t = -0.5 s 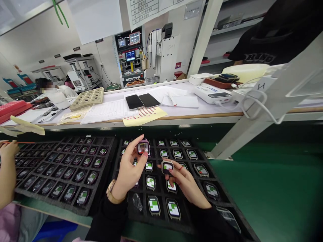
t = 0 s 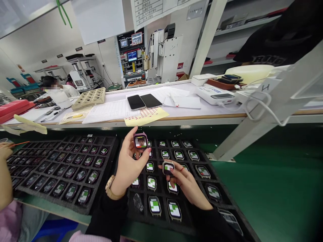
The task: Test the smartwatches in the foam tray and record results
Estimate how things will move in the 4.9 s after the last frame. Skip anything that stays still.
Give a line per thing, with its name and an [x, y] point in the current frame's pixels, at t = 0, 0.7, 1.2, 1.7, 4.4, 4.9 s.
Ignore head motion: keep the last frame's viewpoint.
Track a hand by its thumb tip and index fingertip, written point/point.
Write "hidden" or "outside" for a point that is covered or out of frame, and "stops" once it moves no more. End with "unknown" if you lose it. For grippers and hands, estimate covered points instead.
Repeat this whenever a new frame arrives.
purple smartwatch: [141, 141] [144, 149] [151, 156] [158, 160] [133, 124] [126, 125]
gold smartwatch: [169, 167] [170, 166] [199, 202] [210, 218] stops
left hand: [149, 148]/[138, 128] [154, 155]/[140, 135] [157, 163]/[149, 146] [165, 173]/[154, 145] [140, 132]/[128, 110] [133, 132]/[120, 110]
right hand: [170, 167]/[164, 161] [169, 166]/[164, 158] [195, 197]/[190, 191] [188, 186]/[183, 182] unknown

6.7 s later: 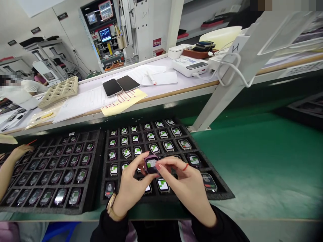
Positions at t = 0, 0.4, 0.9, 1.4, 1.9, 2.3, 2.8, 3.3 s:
purple smartwatch: [152, 164] [151, 165] [137, 151] [110, 128] [112, 131] [112, 131] [114, 134] [128, 142]
clear protective film: [156, 169] [154, 172] [159, 183] [162, 181] stops
left hand: [157, 173]/[149, 153] [155, 173]/[148, 153] [141, 159]/[132, 138] [118, 137]/[102, 115] [118, 140]/[103, 117] [118, 139]/[105, 118] [121, 142]/[106, 119] [136, 154]/[117, 124]
right hand: [157, 163]/[156, 166] [157, 168]/[156, 172] [162, 176]/[162, 181] [165, 178]/[167, 181] [165, 178]/[166, 181] [164, 178]/[165, 181] stops

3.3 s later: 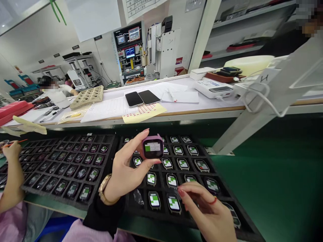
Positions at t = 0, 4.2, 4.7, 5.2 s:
purple smartwatch: [153, 147] hidden hidden [142, 146]
clear protective film: [176, 192] hidden [265, 149] [223, 152]
right hand: [179, 190]/[178, 192] outside [266, 149]/[268, 150] [227, 148]/[225, 154]

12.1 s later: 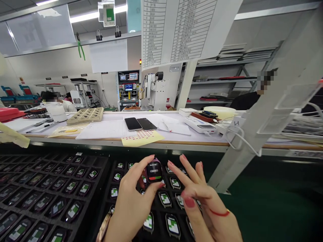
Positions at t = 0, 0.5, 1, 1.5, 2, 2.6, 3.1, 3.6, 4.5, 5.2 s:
purple smartwatch: [154, 171] [153, 171] [155, 173] [154, 172] [153, 172] [155, 171] [153, 167] [148, 162] [149, 161] [137, 158]
clear protective film: hidden hidden hidden hidden hidden hidden hidden [166, 185] [163, 182] [171, 180]
left hand: [157, 181]/[154, 156] [155, 179]/[149, 153] [157, 182]/[154, 156] [158, 182]/[153, 156] [157, 181]/[150, 155] [157, 180]/[154, 156] [157, 177]/[147, 153] [155, 170]/[143, 147] [156, 171]/[144, 146] [144, 165]/[132, 143]
right hand: [182, 197]/[178, 202] [175, 201]/[174, 208] [176, 203]/[176, 214] [176, 202]/[175, 212] [178, 198]/[177, 206] [180, 199]/[177, 205] [177, 194]/[175, 200] [169, 185]/[165, 191] [167, 185]/[164, 190] [174, 183]/[171, 188]

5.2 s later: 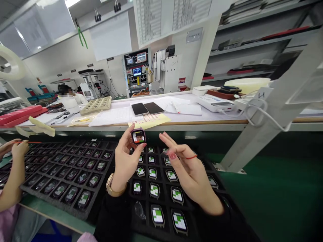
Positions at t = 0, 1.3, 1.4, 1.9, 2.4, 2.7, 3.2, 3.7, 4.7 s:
purple smartwatch: [138, 136] [165, 149] [165, 149] [165, 150] [169, 152] [167, 150] stops
clear protective film: [167, 152] [173, 136] [173, 137] [173, 138] [175, 137] [173, 147] [169, 150] [168, 152] [168, 149]
left hand: [145, 142]/[133, 124] [169, 158]/[160, 136] [167, 157]/[160, 137] [171, 159]/[161, 137] [174, 162]/[167, 140] [172, 159]/[165, 138] [171, 157]/[165, 138] [166, 156]/[165, 138] [168, 158]/[163, 137]
right hand: [170, 154]/[166, 158] [178, 151]/[169, 141] [172, 152]/[167, 141] [175, 152]/[169, 141] [184, 147]/[173, 139] [184, 149]/[182, 143] [175, 148]/[175, 156] [173, 150]/[175, 158] [179, 149]/[175, 152]

